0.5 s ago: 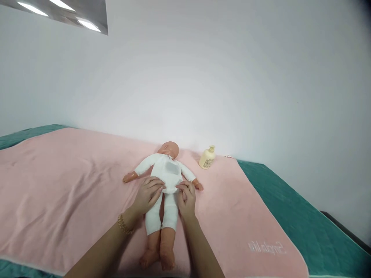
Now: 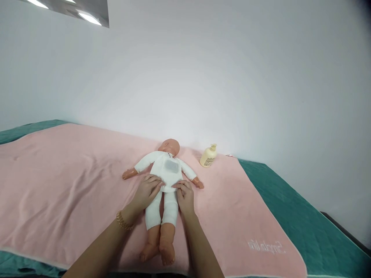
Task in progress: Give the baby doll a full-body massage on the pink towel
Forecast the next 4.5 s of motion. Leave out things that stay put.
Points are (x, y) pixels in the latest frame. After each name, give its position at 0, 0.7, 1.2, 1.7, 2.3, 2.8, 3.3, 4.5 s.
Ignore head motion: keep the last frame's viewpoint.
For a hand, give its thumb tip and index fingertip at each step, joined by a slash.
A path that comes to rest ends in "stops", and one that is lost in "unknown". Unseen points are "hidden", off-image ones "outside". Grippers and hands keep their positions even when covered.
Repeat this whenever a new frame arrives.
left hand: (161, 183)/(165, 186) (162, 185)/(168, 183) (169, 172)/(167, 180) (166, 174)/(170, 176) (170, 163)/(175, 162) (169, 165)/(173, 165) (167, 164)/(170, 160) (166, 165)/(169, 160)
right hand: (179, 189)/(172, 188) (176, 185)/(170, 182) (178, 176)/(172, 179) (176, 179)/(170, 176) (176, 161)/(172, 161) (175, 164)/(171, 164) (173, 166)/(171, 161) (170, 165)/(169, 160)

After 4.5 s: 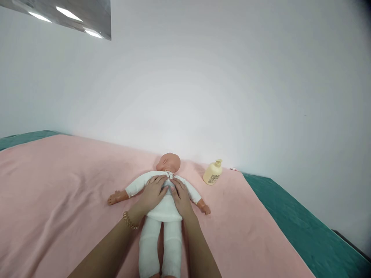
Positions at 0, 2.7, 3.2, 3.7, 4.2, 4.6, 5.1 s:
left hand: (167, 186)/(169, 178) (157, 204)/(163, 204) (164, 213)/(163, 217) (167, 213)/(166, 216) (166, 209)/(167, 211) (164, 206)/(167, 205) (165, 203)/(168, 202)
right hand: (171, 187)/(169, 179) outside (175, 222)/(165, 215) (175, 218)/(166, 214) (175, 214)/(167, 209) (176, 207)/(169, 202) (176, 204)/(169, 202)

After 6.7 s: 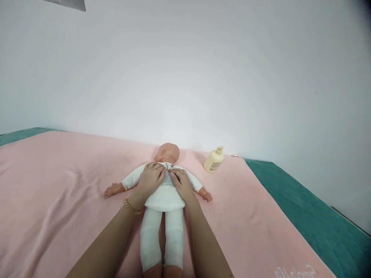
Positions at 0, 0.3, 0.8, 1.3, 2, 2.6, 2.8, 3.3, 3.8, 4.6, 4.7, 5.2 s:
left hand: (164, 171)/(166, 172) (164, 170)/(167, 168) (163, 171)/(166, 170) (162, 172)/(168, 168) (157, 191)/(165, 197) (151, 209)/(162, 209) (152, 209)/(162, 208) (156, 209)/(164, 204) (157, 209)/(164, 199) (158, 207)/(164, 194) stops
right hand: (171, 173)/(166, 171) (170, 174)/(168, 169) (170, 174)/(166, 170) (169, 175)/(166, 168) (180, 193)/(173, 189) (176, 207)/(168, 207) (175, 207)/(167, 207) (174, 207)/(168, 202) (173, 209)/(169, 200) (173, 207)/(168, 194) stops

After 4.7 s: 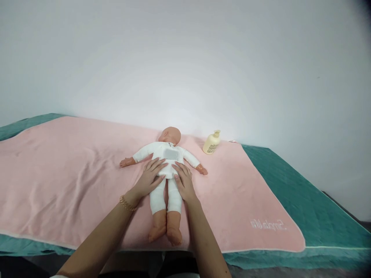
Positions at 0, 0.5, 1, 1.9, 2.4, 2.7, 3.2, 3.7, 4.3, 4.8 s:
left hand: (164, 175)/(168, 165) (165, 174)/(169, 165) (167, 156)/(170, 152) (168, 152)/(171, 153) (169, 154)/(170, 150) (169, 154)/(170, 150) (169, 153)/(168, 148) (164, 149)/(166, 146) (166, 160)/(165, 167) (165, 168)/(163, 175)
right hand: (175, 174)/(171, 166) (175, 173)/(171, 166) (183, 162)/(178, 159) (174, 152)/(170, 150) (174, 153)/(170, 149) (174, 153)/(170, 149) (173, 153)/(170, 148) (177, 152)/(173, 148) (181, 165)/(174, 165) (179, 173)/(172, 173)

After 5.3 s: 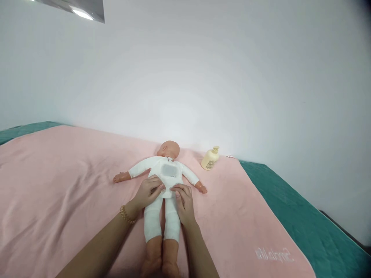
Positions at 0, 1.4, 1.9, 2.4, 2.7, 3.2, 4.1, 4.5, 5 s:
left hand: (163, 185)/(163, 192) (162, 180)/(165, 183) (163, 179)/(165, 182) (165, 165)/(168, 167) (168, 162)/(169, 167) (167, 163)/(169, 165) stops
right hand: (177, 192)/(170, 190) (173, 193)/(169, 185) (176, 184)/(169, 182) (182, 166)/(175, 169) (176, 163)/(170, 168) (175, 165)/(170, 164) (171, 166)/(169, 163) stops

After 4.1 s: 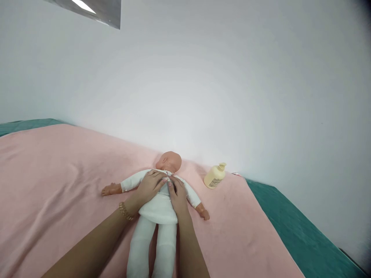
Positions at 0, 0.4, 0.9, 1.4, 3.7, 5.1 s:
left hand: (167, 179)/(170, 177) (167, 181)/(170, 179) (166, 181)/(170, 179) (163, 186)/(165, 187) (167, 203)/(161, 212) (163, 196)/(164, 202)
right hand: (170, 182)/(168, 177) (168, 182)/(166, 179) (169, 182)/(166, 178) (180, 186)/(175, 190) (169, 204)/(167, 215) (168, 194)/(164, 202)

